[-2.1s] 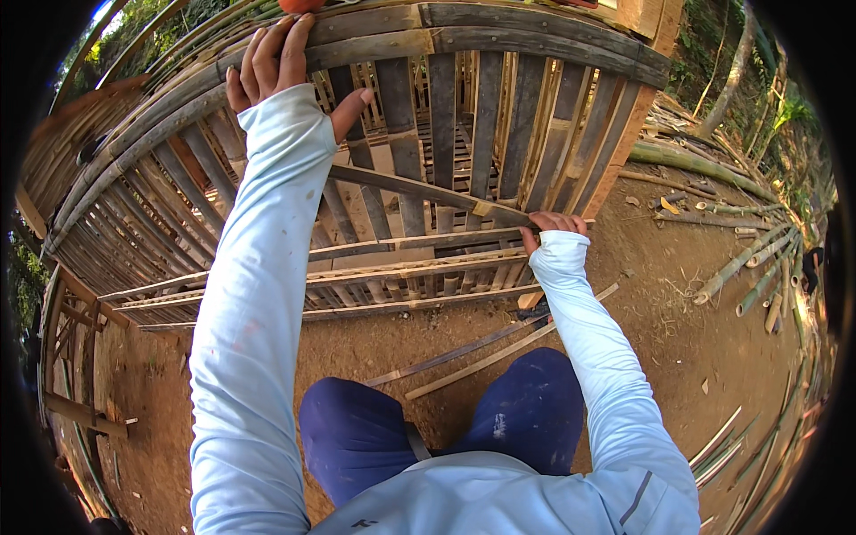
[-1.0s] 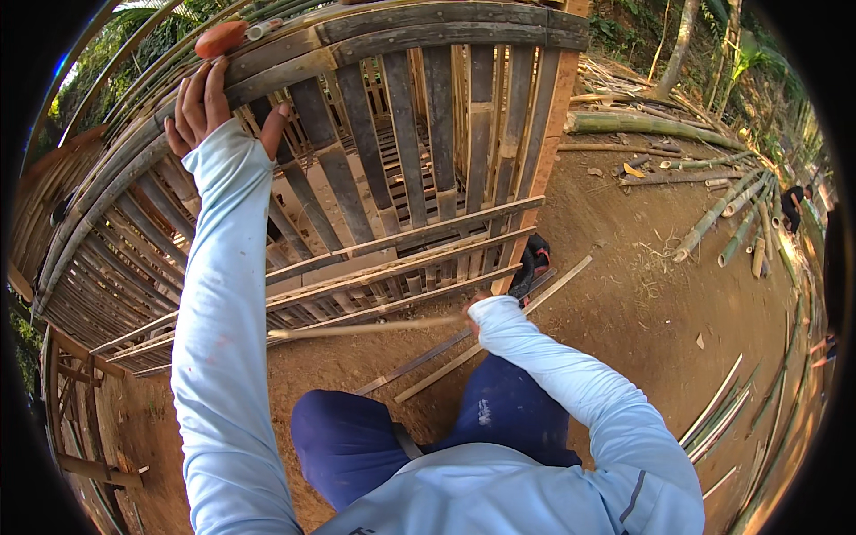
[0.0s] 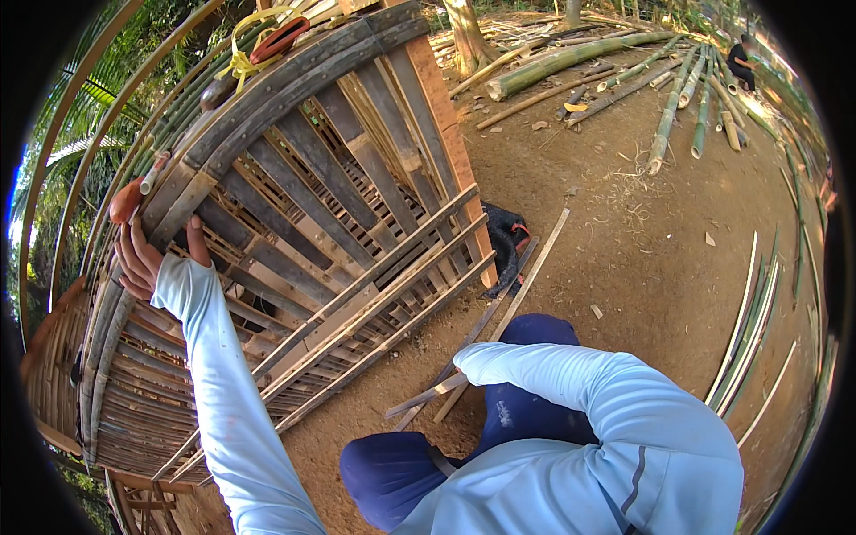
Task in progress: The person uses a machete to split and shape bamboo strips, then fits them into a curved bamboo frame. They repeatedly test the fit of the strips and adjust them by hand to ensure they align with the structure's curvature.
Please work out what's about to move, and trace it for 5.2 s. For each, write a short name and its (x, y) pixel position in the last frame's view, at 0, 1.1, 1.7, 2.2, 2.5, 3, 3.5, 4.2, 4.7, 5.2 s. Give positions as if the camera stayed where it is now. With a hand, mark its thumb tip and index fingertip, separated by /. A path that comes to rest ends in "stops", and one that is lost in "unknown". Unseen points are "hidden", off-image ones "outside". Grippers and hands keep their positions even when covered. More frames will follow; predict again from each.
dark bamboo strip with pointed end: (428, 395) (401, 366) (353, 201) (319, 165) (320, 157) stops
left hand: (198, 211)/(133, 215) (191, 235)/(136, 213) (210, 250)/(138, 216) (215, 229)/(138, 213) stops
right hand: (476, 377)/(470, 372) (479, 352)/(474, 334) (478, 209)/(474, 184) (439, 164)/(434, 144) (442, 153)/(434, 135) stops

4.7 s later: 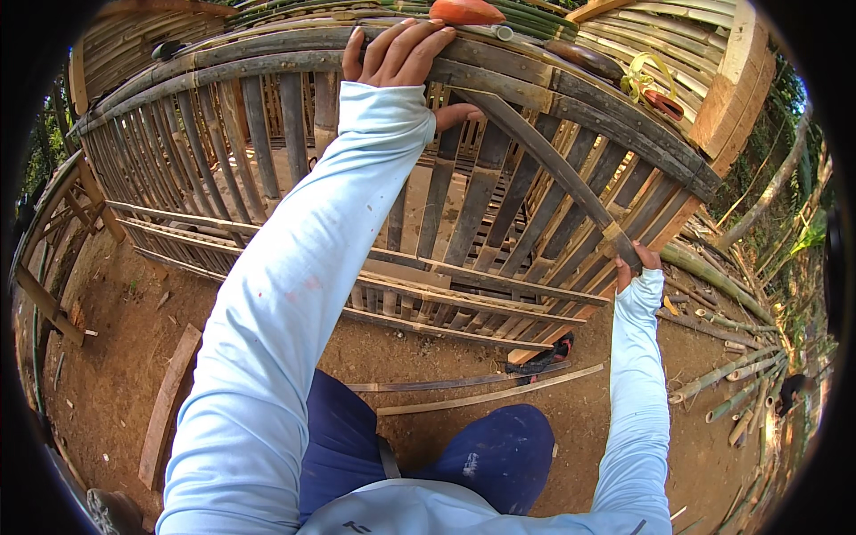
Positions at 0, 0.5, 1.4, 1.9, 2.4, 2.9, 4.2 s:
right hand: (620, 256)/(635, 242) (619, 258)/(632, 244) (613, 258)/(628, 243) (605, 262)/(621, 246) (600, 266)/(615, 249) (612, 258)/(626, 243) (620, 249)/(651, 240)

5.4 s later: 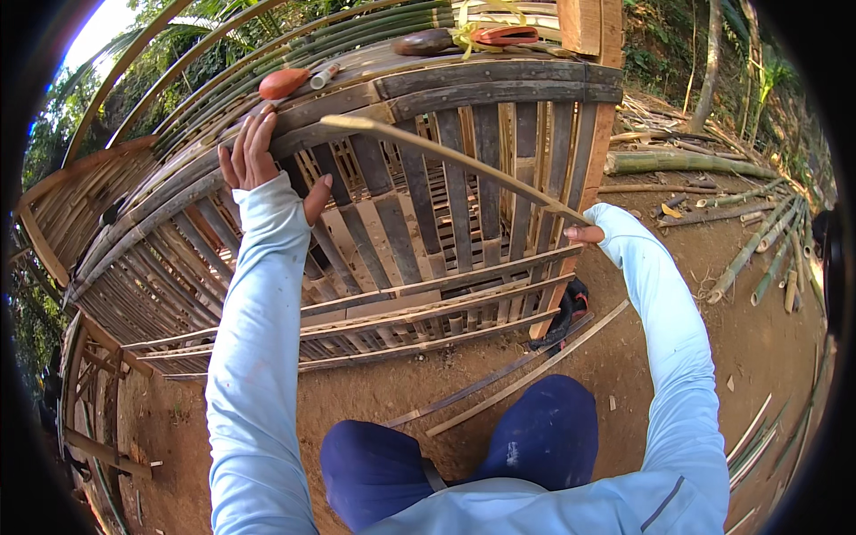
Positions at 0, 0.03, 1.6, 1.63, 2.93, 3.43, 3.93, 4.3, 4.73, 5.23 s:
left hand: (323, 174)/(276, 113) (322, 175)/(277, 114) (375, 150)/(370, 155) (375, 150)/(371, 155) (372, 149)/(371, 156) (353, 150)/(352, 158) (350, 148)/(343, 160) (348, 149)/(341, 161) (363, 148)/(360, 161) (371, 147)/(365, 158)
right hand: (564, 236)/(583, 239) (564, 235)/(583, 238) (571, 209)/(582, 189) (572, 209)/(582, 190) (575, 205)/(583, 184) (569, 198)/(591, 178) (566, 199)/(591, 176) (568, 201)/(594, 182) (571, 193)/(590, 184) (574, 192)/(595, 184)

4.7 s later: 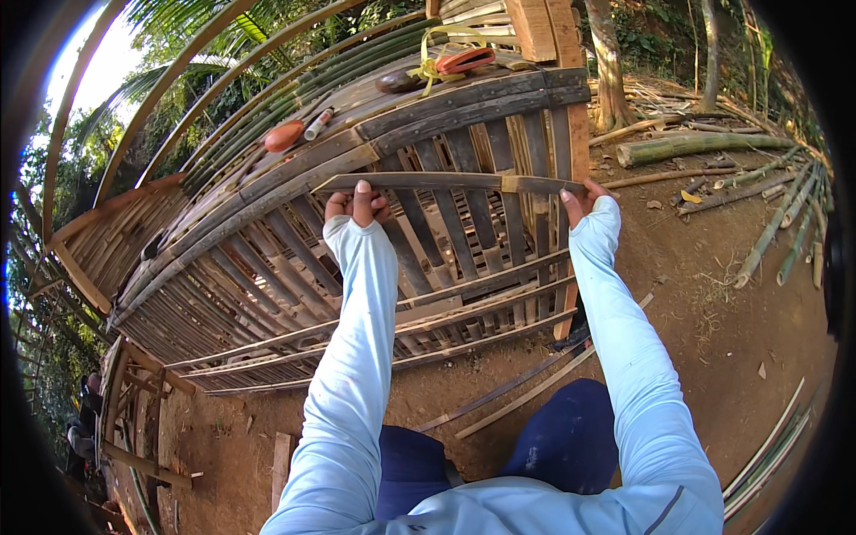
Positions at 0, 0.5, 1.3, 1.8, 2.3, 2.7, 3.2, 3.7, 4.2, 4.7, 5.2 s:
dark bamboo strip with pointed end: (448, 181) (452, 179) (448, 180) (464, 178) (470, 177) (467, 176) (469, 176) (466, 176) (461, 177) (455, 178) (455, 179)
left hand: (361, 181)/(361, 191) (366, 180)/(365, 188) (359, 181)/(356, 190) (353, 179)/(350, 188) (350, 180)/(344, 185) (345, 177)/(338, 183) (346, 177)/(339, 183) (345, 178)/(338, 182) (348, 179)/(342, 186) (349, 179)/(346, 185) (362, 179)/(354, 187)
right hand: (565, 194)/(585, 183) (568, 193)/(590, 182) (561, 205)/(592, 188) (552, 208)/(587, 189) (553, 205)/(585, 190) (552, 207)/(585, 190) (551, 206)/(583, 190) (550, 207)/(583, 190) (543, 194)/(583, 187) (537, 181)/(574, 190) (558, 179)/(576, 191)

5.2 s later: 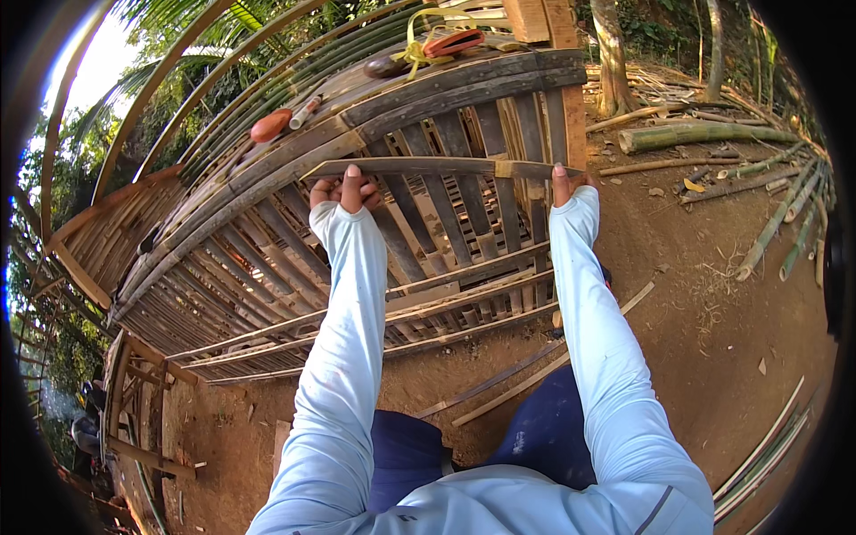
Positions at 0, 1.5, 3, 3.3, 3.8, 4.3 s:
left hand: (350, 168)/(343, 176) (364, 164)/(341, 176) (372, 164)/(317, 181) stops
right hand: (552, 165)/(572, 177) (570, 161)/(573, 165) stops

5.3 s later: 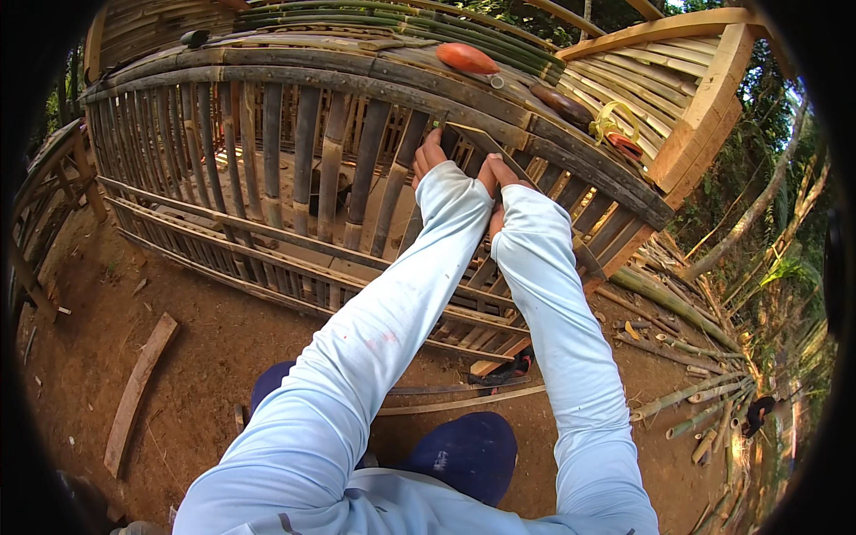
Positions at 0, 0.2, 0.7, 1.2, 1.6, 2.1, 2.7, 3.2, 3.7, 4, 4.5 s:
dark bamboo strip with pointed end: (519, 174) (518, 169) (479, 136) (530, 180) (529, 191) (507, 222) (260, 249) (107, 165) (112, 136) (159, 105) (141, 185)
hand saw with black and white handle: (195, 37) (195, 37) (195, 37) (195, 37) (195, 37) (195, 37) (195, 37) (201, 31) (222, 29) (267, 21) (248, 70)
left hand: (498, 161)/(440, 133) (497, 159)/(439, 132) (498, 162)/(441, 133) (507, 168)/(448, 137) (497, 163)/(437, 133) (475, 203)/(423, 178) (242, 172)/(263, 184) (120, 113)/(142, 129) (115, 123)/(127, 115) (157, 107)/(170, 83) (208, 89)/(215, 77)
right hand: (501, 170)/(502, 181) (506, 148)/(504, 179) (513, 151)/(514, 178) (534, 197)/(537, 171) (561, 260)/(576, 238) (559, 287)/(568, 263) (397, 349)/(402, 272) (193, 57)/(217, 41) (215, 51)/(234, 45) (258, 76)/(284, 70) (237, 170)/(288, 155)

